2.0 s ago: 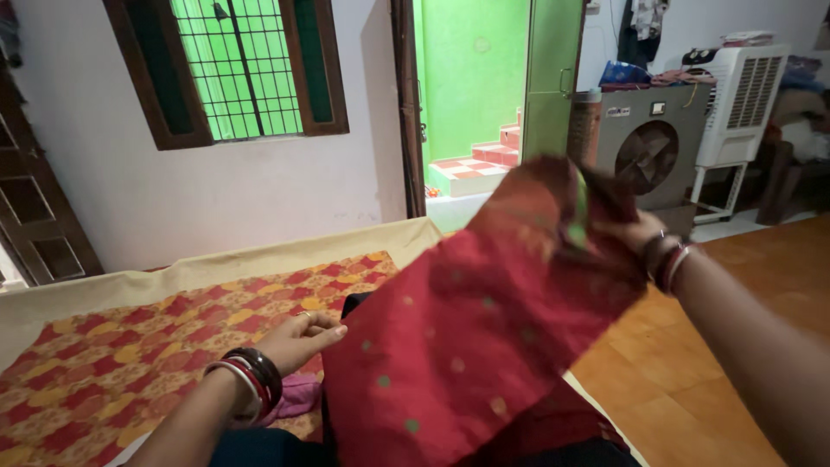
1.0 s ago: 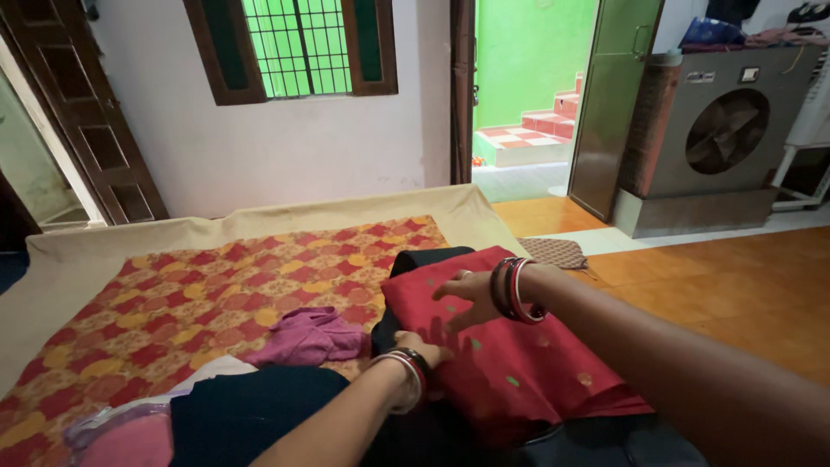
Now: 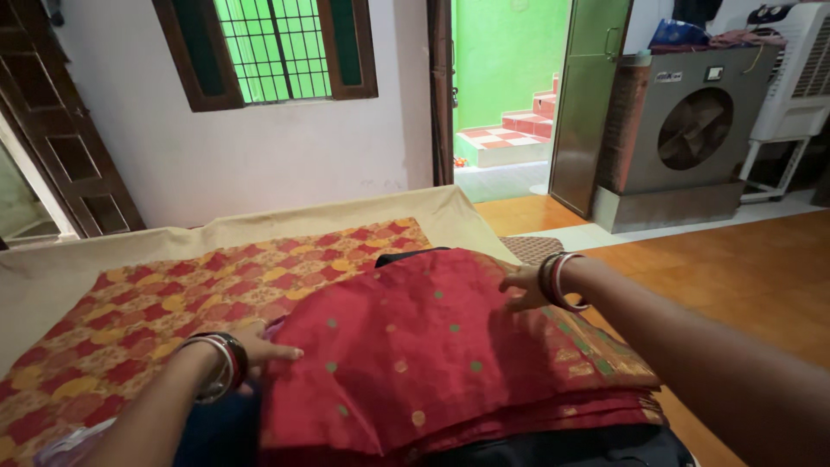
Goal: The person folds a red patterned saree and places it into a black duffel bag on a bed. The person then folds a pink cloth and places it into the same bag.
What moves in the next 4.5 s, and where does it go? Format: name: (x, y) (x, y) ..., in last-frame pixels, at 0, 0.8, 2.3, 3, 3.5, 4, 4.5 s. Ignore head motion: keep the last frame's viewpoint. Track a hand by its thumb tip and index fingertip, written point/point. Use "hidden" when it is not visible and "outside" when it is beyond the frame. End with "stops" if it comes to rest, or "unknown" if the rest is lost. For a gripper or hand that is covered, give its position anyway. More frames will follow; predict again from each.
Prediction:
red patterned saree: (447, 353) (486, 353) (482, 359) (480, 372) (470, 368) (470, 366) (482, 356)
left hand: (298, 354)/(273, 336) (421, 349)/(408, 305) (360, 375)/(360, 333) (373, 420)/(329, 432) (359, 424)/(334, 457) (332, 376)/(325, 372) (354, 268)/(335, 247)
right hand: (506, 312)/(502, 288) (586, 348)/(585, 322) (517, 322)/(510, 296) (449, 364)/(434, 344) (462, 365)/(447, 338) (447, 359)/(432, 325) (367, 342)/(371, 257)

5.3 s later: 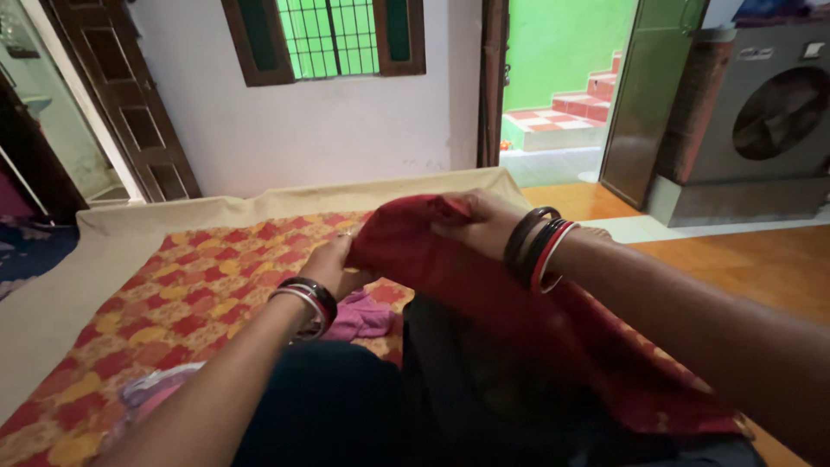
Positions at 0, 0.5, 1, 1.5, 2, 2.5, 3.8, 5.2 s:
red patterned saree: (525, 305) (499, 257) (506, 250) (436, 175) (439, 150) (426, 143) (565, 227) (579, 283)
left hand: (377, 272)/(372, 235) (319, 174)/(311, 165) (339, 249)/(328, 240) (216, 68)/(198, 50) outside outside (534, 263)/(531, 239) (625, 357)/(600, 316)
right hand: (435, 228)/(429, 223) (467, 158)/(459, 148) (484, 155)/(484, 156) (556, 28)/(557, 27) outside outside (689, 117)/(685, 114) (719, 168)/(704, 177)

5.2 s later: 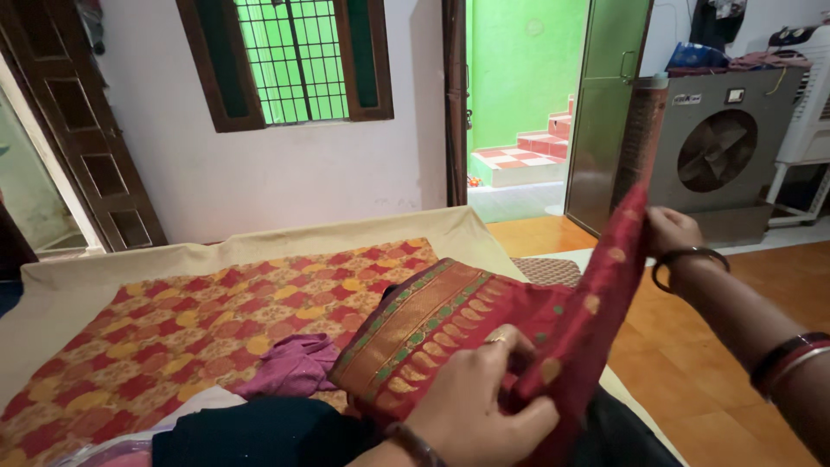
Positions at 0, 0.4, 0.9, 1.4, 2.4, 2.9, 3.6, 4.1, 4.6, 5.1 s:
red patterned saree: (525, 324) (511, 320) (454, 361) (463, 361) (458, 319) (461, 363) (452, 356) (454, 351) (440, 350) (448, 346)
left hand: (547, 404)/(529, 362) (438, 324)/(435, 292) (358, 352)/(351, 347) (394, 343)/(373, 320) (412, 271)/(398, 261) (402, 354)/(383, 325) (368, 366)/(353, 345) (390, 400)/(394, 349) (333, 466)/(357, 386) (379, 446)/(389, 352)
right hand: (648, 210)/(637, 218) (590, 180)/(585, 174) (485, 332)/(481, 303) (535, 332)/(531, 306) (545, 332)/(545, 290) (547, 360)/(538, 316) (549, 364)/(530, 315) (537, 362)/(514, 313) (504, 406)/(459, 329) (472, 399)/(435, 360)

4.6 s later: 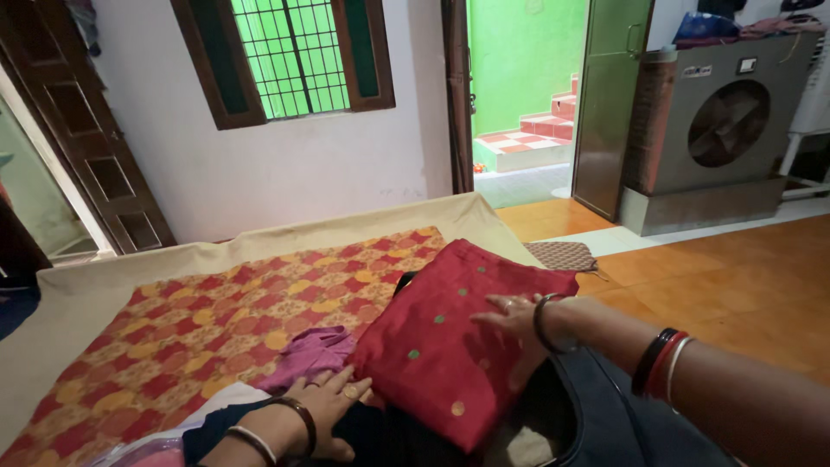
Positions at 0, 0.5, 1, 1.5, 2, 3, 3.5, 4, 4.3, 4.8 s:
red patterned saree: (454, 337) (461, 334) (398, 267) (494, 336) (518, 384) (559, 393) (604, 385) (593, 336) (498, 354) (493, 386)
left hand: (351, 459)/(371, 378) (397, 437)/(402, 341) (362, 380)/(305, 282) (343, 296)/(364, 313) (416, 352)/(414, 337) (506, 293)/(511, 293) (512, 408)/(477, 395) (458, 303)/(445, 266) (329, 332)/(335, 281) (357, 377)/(349, 328)
right hand: (522, 391)/(472, 315) (489, 385)/(448, 347) (441, 245)/(437, 220) (508, 248)/(512, 261) (547, 321)/(546, 310) (522, 352)/(543, 309) (603, 298)/(601, 286) (628, 202)/(623, 182) (639, 251)/(639, 235) (592, 304)/(589, 267)

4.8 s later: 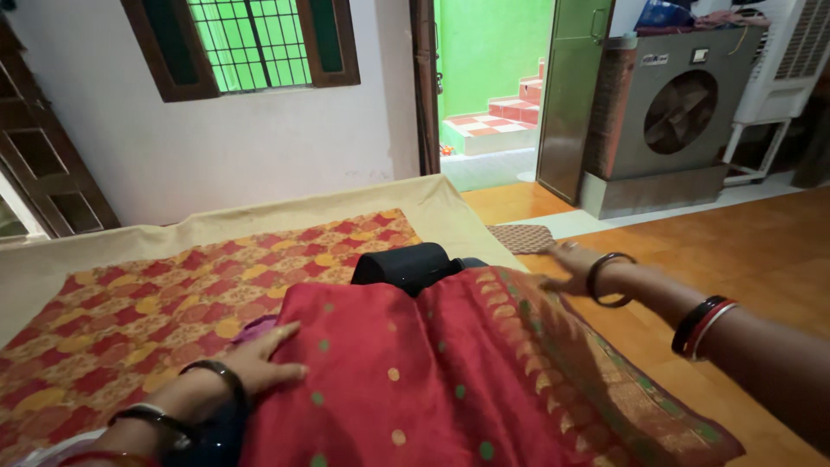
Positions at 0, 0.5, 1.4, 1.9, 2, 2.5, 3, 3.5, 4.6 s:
red patterned saree: (447, 376) (445, 392) (448, 395) (453, 398) (455, 393) (494, 386) (552, 348) (576, 371) (565, 380)
left hand: (304, 375)/(297, 323) (306, 396)/(293, 341) (295, 407)/(281, 344) (311, 392)/(301, 334) (303, 387)/(301, 333) (376, 293)/(367, 249) (554, 227)/(534, 212) (633, 321)/(589, 288) (482, 327)/(472, 340)
right hand: (547, 290)/(544, 253) (535, 349)/(499, 306) (546, 369)/(516, 347) (522, 372)/(501, 326) (525, 360)/(507, 318) (481, 313)/(479, 288) (605, 286)/(599, 293) (634, 261)/(621, 265) (600, 344)/(597, 332)

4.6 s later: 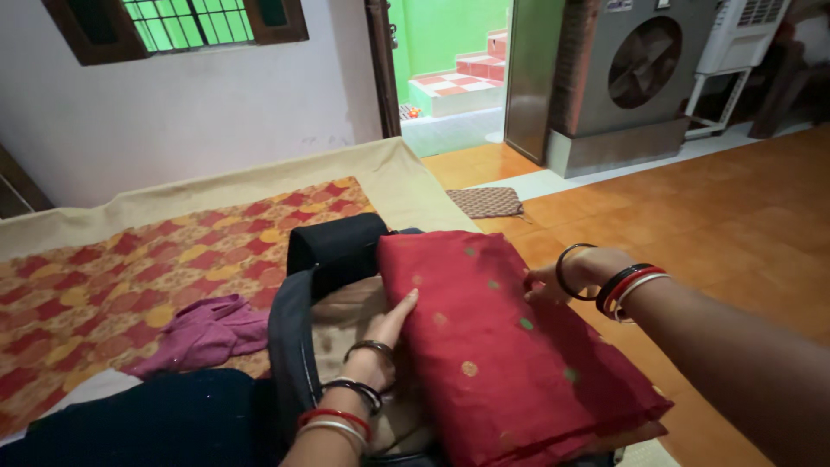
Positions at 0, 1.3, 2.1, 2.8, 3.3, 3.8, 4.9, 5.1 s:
red patterned saree: (499, 344) (323, 376) (225, 402) (202, 440) (202, 443) (155, 445) (343, 378) (359, 381)
left hand: (414, 297)/(409, 310) (240, 362)/(239, 348) (121, 262)/(155, 276) (10, 384)/(1, 378) outside/(1, 414) outside (332, 274)/(327, 270) (368, 298)/(344, 279)
right hand: (532, 306)/(533, 294) (402, 367)/(434, 367) (92, 356)/(101, 310) outside/(234, 435) (290, 392)/(267, 354) outside (429, 362)/(428, 354) (435, 354)/(431, 348)

